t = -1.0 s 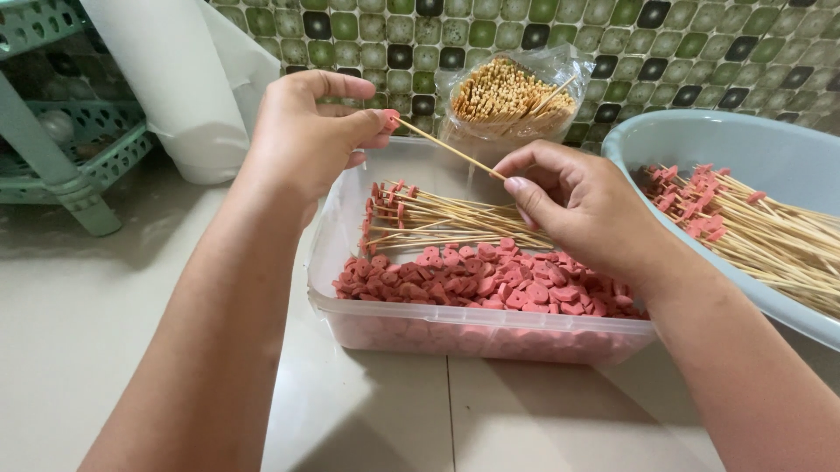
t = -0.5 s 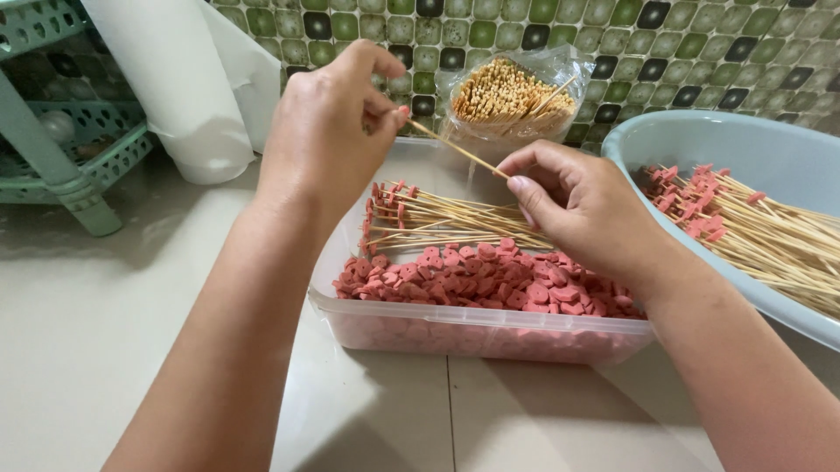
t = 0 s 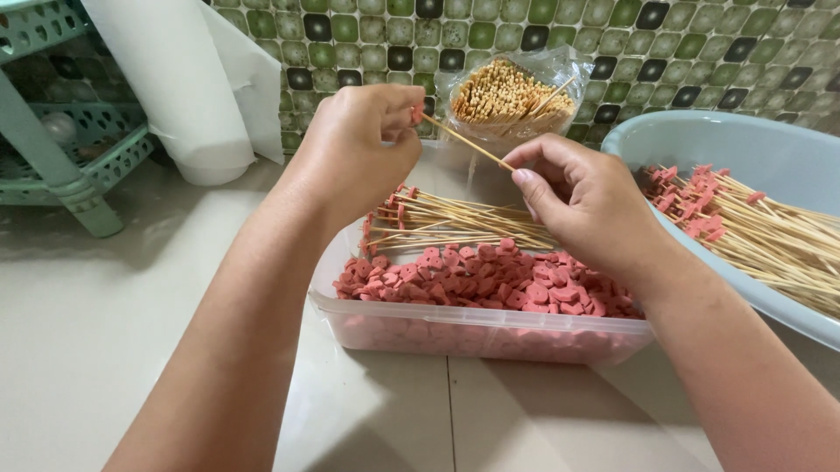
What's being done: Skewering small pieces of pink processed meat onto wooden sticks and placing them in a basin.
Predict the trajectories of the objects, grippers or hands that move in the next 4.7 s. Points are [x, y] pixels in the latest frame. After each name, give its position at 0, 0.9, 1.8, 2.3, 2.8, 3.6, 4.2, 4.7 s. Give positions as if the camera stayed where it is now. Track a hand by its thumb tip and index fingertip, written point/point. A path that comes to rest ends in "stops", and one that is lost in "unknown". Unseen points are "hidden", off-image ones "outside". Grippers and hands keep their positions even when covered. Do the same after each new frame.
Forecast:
wooden skewer: [469, 143] [444, 183] [455, 196] hidden hidden hidden hidden hidden
pink meat slice: [417, 115] [392, 171] [389, 180] [389, 180] [389, 180] hidden hidden hidden
wooden skewer: hidden hidden hidden [543, 99] [627, 51] [600, 27] [620, 31] [617, 40]
left hand: [399, 137]/[416, 87] [480, 251]/[468, 245] [479, 277]/[453, 279] [475, 261]/[461, 256] [493, 254]/[476, 249] [452, 62]/[464, 96] [465, 90]/[485, 43] [428, 100]/[432, 107]
right hand: [516, 181]/[504, 177] [481, 218]/[472, 209] [512, 101]/[501, 93] [572, 61]/[556, 78] outside/[828, 1] [838, 11]/[785, 9] [837, 8]/[790, 9] [835, 7]/[761, 20]

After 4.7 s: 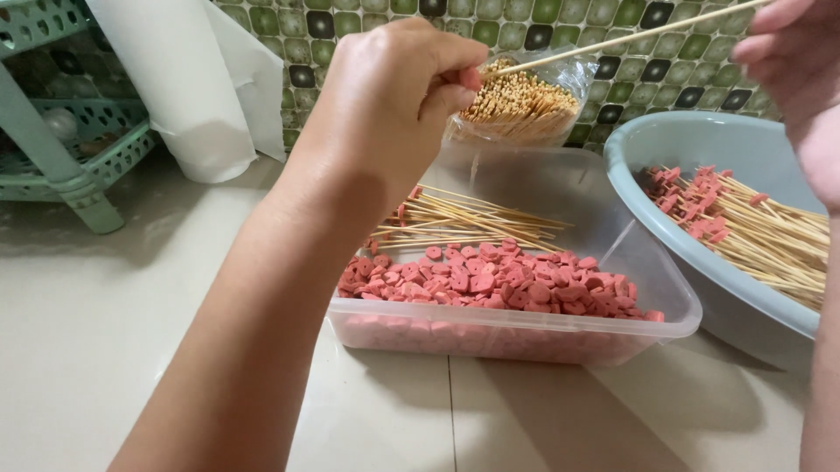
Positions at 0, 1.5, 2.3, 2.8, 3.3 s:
left hand: [436, 99]/[440, 106] [467, 239]/[442, 250] [454, 272]/[449, 276] [455, 272]/[454, 284] [462, 289]/[449, 280]
right hand: outside/[771, 20] [518, 208]/[505, 206] [460, 114]/[465, 118] [462, 93]/[472, 103] [787, 4]/outside

